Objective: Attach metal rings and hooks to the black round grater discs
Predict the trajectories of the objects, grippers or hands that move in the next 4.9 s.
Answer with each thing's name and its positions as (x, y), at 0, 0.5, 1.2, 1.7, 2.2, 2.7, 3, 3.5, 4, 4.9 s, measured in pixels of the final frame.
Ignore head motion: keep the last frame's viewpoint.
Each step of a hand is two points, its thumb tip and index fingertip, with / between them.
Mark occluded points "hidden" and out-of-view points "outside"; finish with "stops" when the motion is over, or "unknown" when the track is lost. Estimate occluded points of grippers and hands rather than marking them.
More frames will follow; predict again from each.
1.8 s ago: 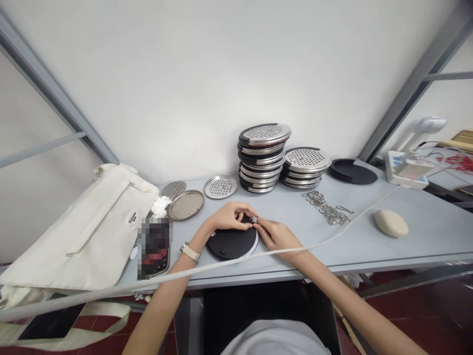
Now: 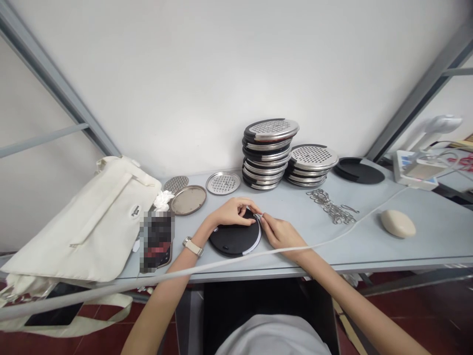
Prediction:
left hand: (254, 222)/(260, 214) (255, 222)/(260, 213) (253, 223)/(260, 212) (256, 215)/(259, 215) (257, 212)/(258, 214) (258, 214)/(258, 213) (258, 213)/(257, 211) (257, 213)/(256, 210) (254, 211)/(255, 210) (255, 222)/(259, 214)
right hand: (262, 221)/(260, 226) (261, 221)/(258, 223) (261, 222)/(261, 227) (260, 220)/(258, 224) (261, 220)/(263, 227) (260, 222)/(257, 216) (262, 222)/(259, 223) (261, 221)/(258, 219) (263, 217)/(262, 224) (260, 220)/(263, 228)

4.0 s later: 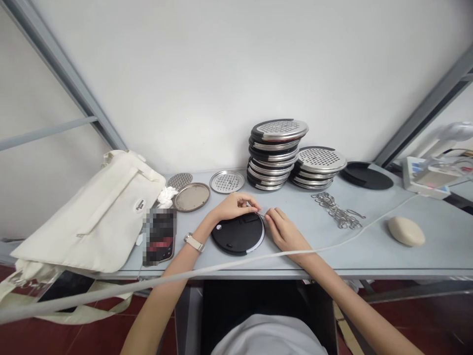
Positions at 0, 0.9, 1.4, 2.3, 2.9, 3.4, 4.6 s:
left hand: (258, 210)/(259, 210) (259, 222)/(263, 214) (257, 220)/(263, 213) (256, 217)/(263, 210) (257, 222)/(255, 217) (261, 223)/(267, 207) (262, 221)/(265, 216)

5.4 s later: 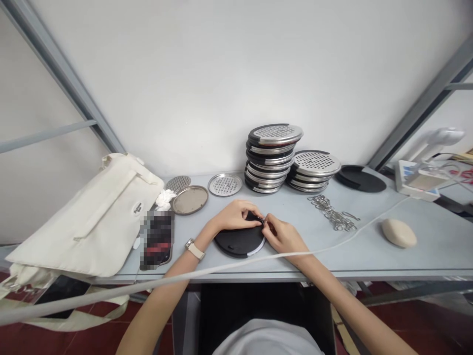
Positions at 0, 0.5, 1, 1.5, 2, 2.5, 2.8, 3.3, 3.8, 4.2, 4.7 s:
left hand: (260, 224)/(262, 220) (259, 224)/(263, 217) (259, 223)/(264, 217) (260, 223)/(265, 217) (258, 222)/(265, 214) (258, 222)/(264, 216) (259, 222)/(264, 217) (259, 215)/(261, 217) (260, 214)/(262, 216) (258, 214)/(263, 217) (253, 214)/(261, 216)

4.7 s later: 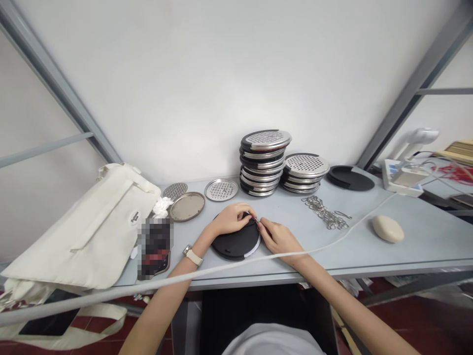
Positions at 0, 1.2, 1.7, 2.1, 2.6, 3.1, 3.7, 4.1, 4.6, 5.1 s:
left hand: (249, 218)/(256, 219) (252, 227)/(257, 221) stops

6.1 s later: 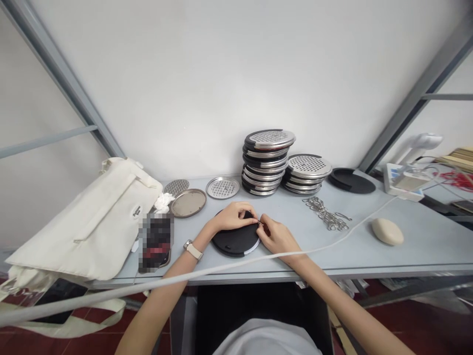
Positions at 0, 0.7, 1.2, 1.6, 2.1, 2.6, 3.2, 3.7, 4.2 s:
right hand: (260, 226)/(262, 230) (260, 221)/(261, 228) (257, 223)/(258, 228) (257, 223)/(257, 229) (257, 224)/(255, 227) (257, 224)/(252, 223) (257, 224)/(255, 229) stops

